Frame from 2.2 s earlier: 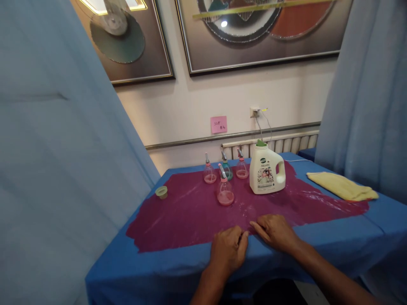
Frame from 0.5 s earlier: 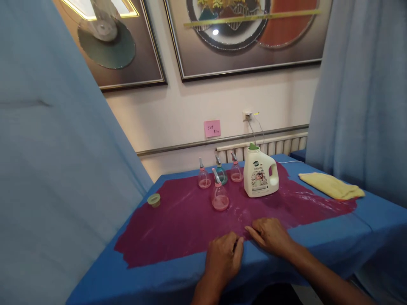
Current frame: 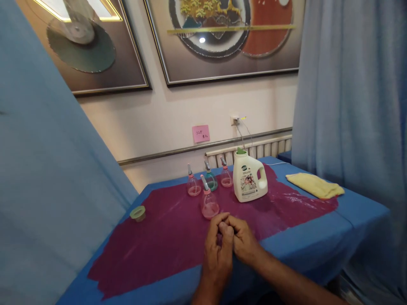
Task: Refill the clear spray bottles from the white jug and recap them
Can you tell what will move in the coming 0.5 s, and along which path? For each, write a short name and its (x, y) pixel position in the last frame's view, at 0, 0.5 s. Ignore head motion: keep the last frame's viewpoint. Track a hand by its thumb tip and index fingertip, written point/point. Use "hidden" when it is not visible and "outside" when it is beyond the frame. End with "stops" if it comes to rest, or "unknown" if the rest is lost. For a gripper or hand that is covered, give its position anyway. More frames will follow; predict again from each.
left hand: (225, 227)/(225, 217) (218, 227)/(217, 215)
right hand: (223, 225)/(220, 235) (220, 229)/(214, 219)

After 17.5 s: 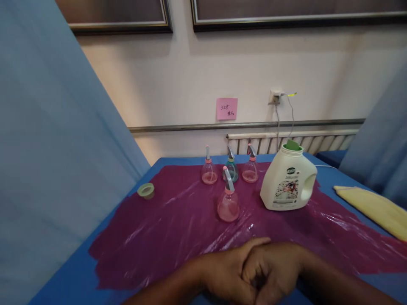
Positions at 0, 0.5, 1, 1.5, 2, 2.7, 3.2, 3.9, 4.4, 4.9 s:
clear pink spray bottle: (228, 208) (228, 208) (228, 208) (233, 207) (235, 207) (233, 210) (233, 211) (233, 206) (238, 206) (240, 199)
grey and pink spray head with tube: (228, 180) (228, 180) (228, 180) (231, 179) (232, 181) (229, 181) (227, 183) (238, 159) (251, 162) (136, 229)
left hand: outside/(264, 240) outside/(277, 255) (264, 300)/(261, 247) (239, 204)/(229, 192) (239, 208)/(230, 197) (238, 211)/(230, 193) (239, 210)/(231, 195) (241, 211)/(231, 191) (247, 215)/(236, 192) (236, 212)/(234, 192)
right hand: outside outside outside (229, 190)/(233, 177) (228, 193)/(230, 185) (232, 195)/(227, 167) (230, 196)/(226, 169) (238, 175)/(246, 144) (249, 176)/(252, 152) (147, 219)/(149, 221)

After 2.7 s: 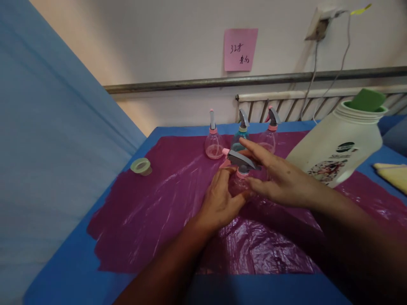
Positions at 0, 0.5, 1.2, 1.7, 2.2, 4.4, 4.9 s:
clear pink spray bottle: (240, 190) (240, 191) (241, 185) (246, 186) (249, 178) (230, 183) (227, 177)
grey and pink spray head with tube: (240, 161) (238, 163) (266, 129) (308, 137) (122, 217) (129, 223) (129, 223)
white jug with green spout: (336, 148) (336, 148) (336, 148) (336, 148) (336, 148) (310, 161) (316, 151)
left hand: (248, 193)/(238, 172) (249, 192)/(240, 174) (252, 194)/(240, 170) (260, 199)/(246, 171) (245, 194)/(243, 170) (239, 199)/(228, 168) (235, 189)/(223, 160)
right hand: (243, 179)/(237, 141) (241, 180)/(236, 143) (262, 157)/(283, 101) (292, 164)/(311, 114) (136, 204)/(141, 203) (355, 154)/(343, 150) (366, 128)/(362, 131)

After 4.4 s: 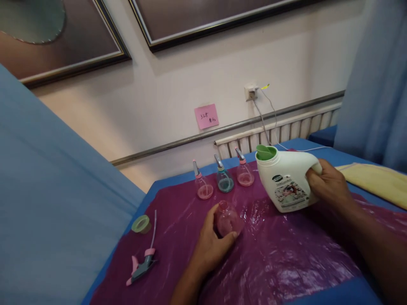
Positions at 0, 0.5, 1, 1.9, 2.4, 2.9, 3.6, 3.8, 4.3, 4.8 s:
clear pink spray bottle: (226, 219) (222, 215) (216, 213) (208, 208) (212, 204) (213, 203) (213, 199) (213, 198) (214, 197) (215, 195)
white jug with green spout: (289, 180) (286, 173) (276, 179) (284, 187) stops
left hand: (234, 234)/(220, 205) (227, 225)/(213, 200) (222, 222)/(208, 200) (214, 220)/(200, 196) (208, 221)/(206, 194) (204, 218)/(207, 192) (200, 215)/(209, 190) (198, 214)/(209, 189) (196, 211)/(211, 187) (198, 202)/(213, 183)
right hand: (308, 169)/(303, 167) (297, 152)/(300, 153) (278, 160)/(284, 161) (275, 169)/(286, 169) (276, 170)/(283, 169) (275, 170)/(281, 168) stops

